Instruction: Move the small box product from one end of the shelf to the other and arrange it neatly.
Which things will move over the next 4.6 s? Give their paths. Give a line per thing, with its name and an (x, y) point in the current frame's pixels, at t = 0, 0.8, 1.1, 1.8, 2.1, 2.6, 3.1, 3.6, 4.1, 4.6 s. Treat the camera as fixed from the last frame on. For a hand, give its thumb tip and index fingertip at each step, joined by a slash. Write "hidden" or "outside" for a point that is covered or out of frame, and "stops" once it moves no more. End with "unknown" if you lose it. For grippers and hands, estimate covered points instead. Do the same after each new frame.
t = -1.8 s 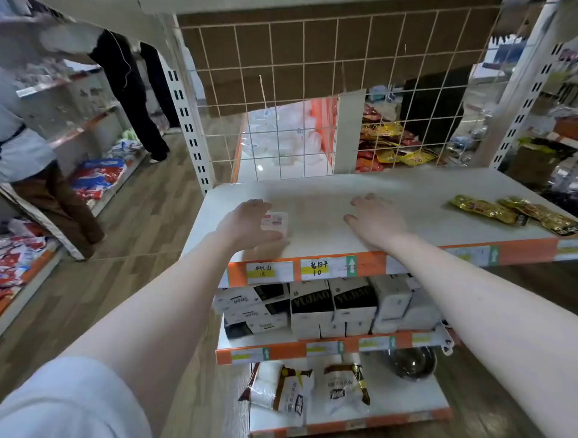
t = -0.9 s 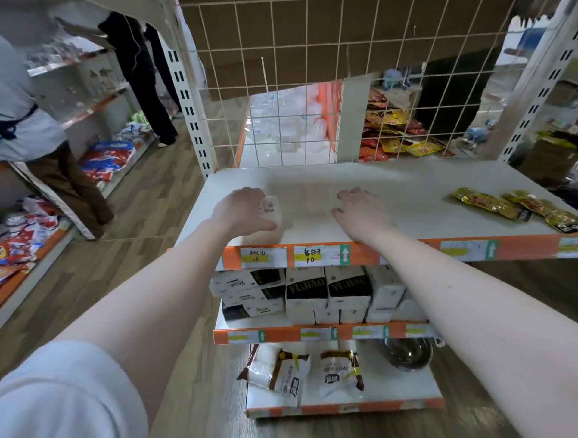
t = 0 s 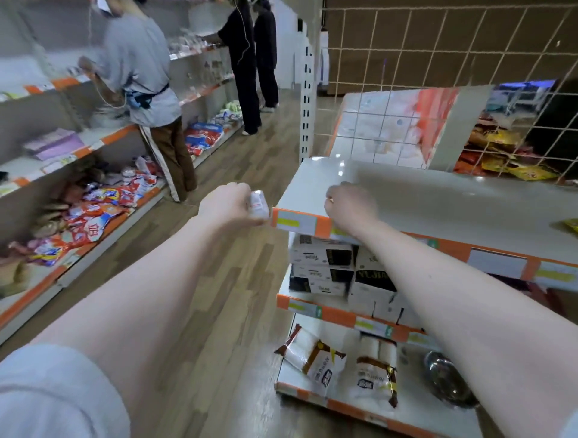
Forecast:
small clear plastic box with label: (256, 204) (158, 192) (172, 180) (225, 131) (242, 126) (262, 103) (285, 91) (311, 77) (324, 71) (333, 62)
left hand: (267, 215)/(247, 206) (160, 201)/(151, 191) (174, 188)/(166, 180) (226, 137)/(221, 131) (243, 131)/(237, 125) (262, 107)/(259, 103) (285, 96)/(282, 90) (310, 79)/(311, 76) (322, 74)/(324, 72) (332, 66)/(333, 62)
right hand: (334, 196)/(332, 196) (214, 187)/(221, 186) (217, 172)/(226, 172) (261, 136)/(264, 138) (270, 130)/(274, 132) (284, 108)/(289, 109) (307, 96)/(311, 97) (330, 80)/(333, 82) (338, 77)/(343, 78) (345, 70)/(350, 71)

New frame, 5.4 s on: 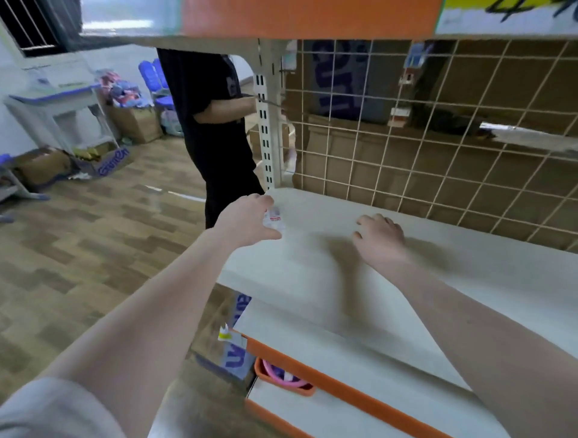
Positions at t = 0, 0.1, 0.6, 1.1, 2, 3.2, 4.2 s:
small clear plastic box with label: (272, 218) (280, 213) (298, 209) (296, 206) (295, 193) stops
left hand: (281, 231)/(271, 201) (286, 226)/(277, 199) (296, 219)/(298, 195) (295, 213)/(299, 196) (297, 208)/(299, 187) (296, 221)/(298, 200) outside
right hand: (359, 229)/(359, 223) (364, 228)/(365, 223) (370, 225)/(375, 219) (350, 222)/(357, 219) (349, 218)/(355, 220) (381, 246)/(391, 245) outside

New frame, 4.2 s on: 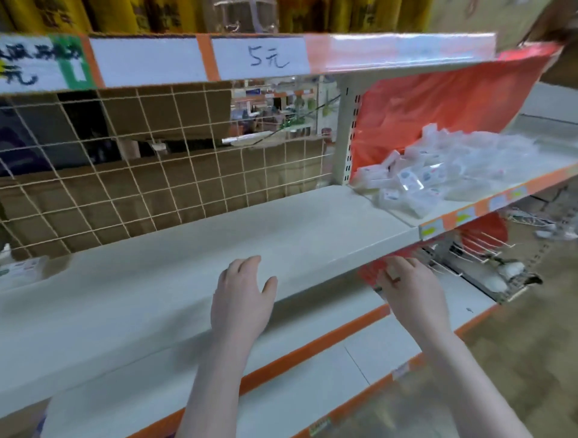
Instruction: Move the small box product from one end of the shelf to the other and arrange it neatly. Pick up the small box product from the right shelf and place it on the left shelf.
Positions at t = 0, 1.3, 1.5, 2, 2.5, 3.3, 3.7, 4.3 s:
small clear plastic box with label: hidden (466, 162) (466, 162) (466, 162) (460, 161) (485, 151) (488, 152) (480, 152)
left hand: (271, 268)/(257, 245) (411, 175)/(397, 167) (417, 175)/(401, 168) (422, 174)/(405, 168) (422, 173)/(406, 166) (439, 175)/(428, 159) (442, 179)/(428, 158) (438, 179)/(427, 155)
right hand: (385, 270)/(383, 265) (471, 175)/(469, 167) (467, 174)/(464, 163) (467, 174)/(449, 158) (457, 172)/(443, 153) (485, 171)/(479, 148) (486, 172)/(481, 150) (475, 171)/(467, 148)

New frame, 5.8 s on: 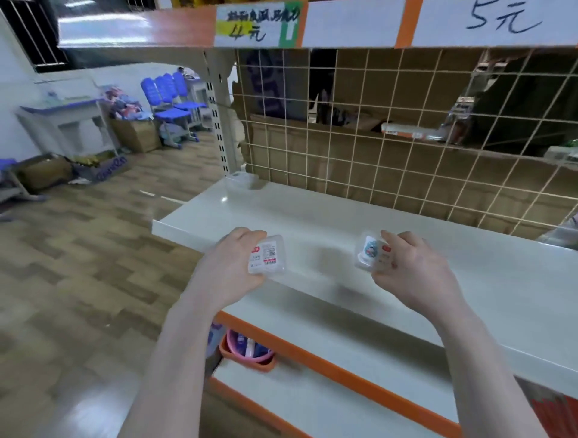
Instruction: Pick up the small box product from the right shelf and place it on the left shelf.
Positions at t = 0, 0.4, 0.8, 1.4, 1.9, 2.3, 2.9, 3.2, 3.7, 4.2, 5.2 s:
small clear plastic box with label: (375, 253) (310, 211) (274, 190) (265, 184) stops
small clear plastic box with label: (265, 256) (228, 219) (212, 205) (202, 200) (204, 199) (206, 200) (223, 197) (246, 195) (295, 189) (305, 192) (297, 189)
left hand: (265, 270)/(265, 230) (222, 225)/(227, 196) (205, 207)/(212, 183) (194, 200)/(204, 180) (194, 199)/(206, 179) (196, 200)/(207, 180) (214, 196)/(226, 176) (237, 193)/(250, 172) (281, 191)/(290, 178) (295, 195)/(306, 181) (292, 198)/(297, 180)
right hand: (378, 267)/(381, 226) (311, 218)/(315, 195) (272, 198)/(276, 187) (261, 190)/(269, 178) (258, 189)/(265, 178) (259, 188)/(266, 179) (284, 184)/(294, 177) (312, 200)/(324, 193) (338, 216)/(349, 210) (343, 220)/(353, 214) (345, 220)/(354, 214)

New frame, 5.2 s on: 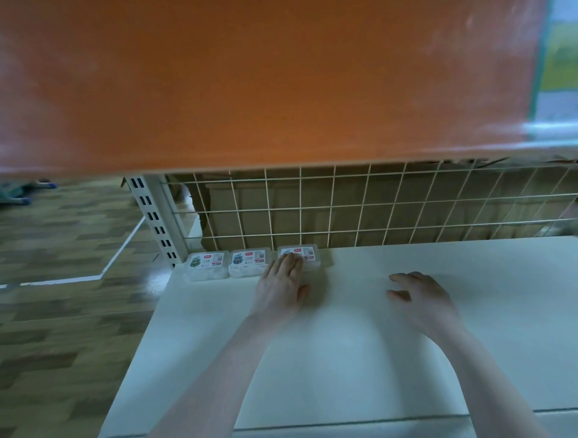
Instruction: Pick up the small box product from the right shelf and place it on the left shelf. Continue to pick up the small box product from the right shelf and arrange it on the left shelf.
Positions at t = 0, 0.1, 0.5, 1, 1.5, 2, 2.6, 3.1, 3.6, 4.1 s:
left hand: (307, 276)/(300, 246) (307, 278)/(298, 247) (310, 281)/(297, 250) (331, 330)/(320, 311) (363, 363)/(346, 331) (545, 433)/(506, 380) outside outside outside outside
right hand: (389, 284)/(389, 270) (390, 285)/(390, 270) (398, 287)/(397, 273) (452, 312)/(450, 297) (564, 386)/(556, 364) outside outside outside outside outside

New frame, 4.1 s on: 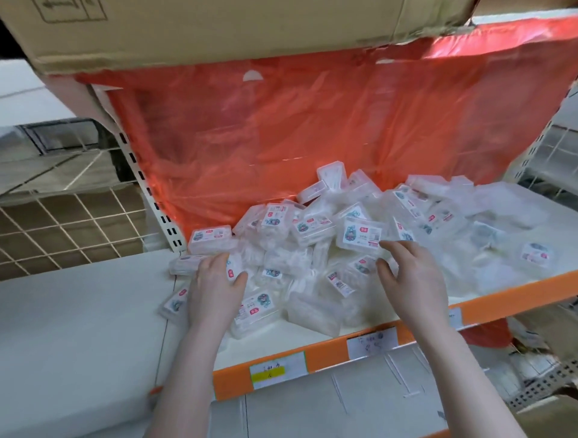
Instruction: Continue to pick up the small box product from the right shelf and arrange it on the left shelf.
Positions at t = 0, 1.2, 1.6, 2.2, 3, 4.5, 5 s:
small clear plastic box with label: (361, 236) (352, 225) (364, 221) (394, 225) (370, 241) outside outside
small clear plastic box with label: (275, 218) (275, 218) (275, 218) (278, 214) (239, 259) outside outside
left hand: (242, 270)/(224, 251) (241, 254)/(226, 238) (249, 225)/(241, 215) (298, 217)/(269, 206) (237, 276)/(234, 234) outside outside
right hand: (381, 261)/(383, 243) (350, 247)/(361, 215) (365, 246)/(376, 213) (394, 250)/(410, 211) (373, 268)/(380, 231) outside outside

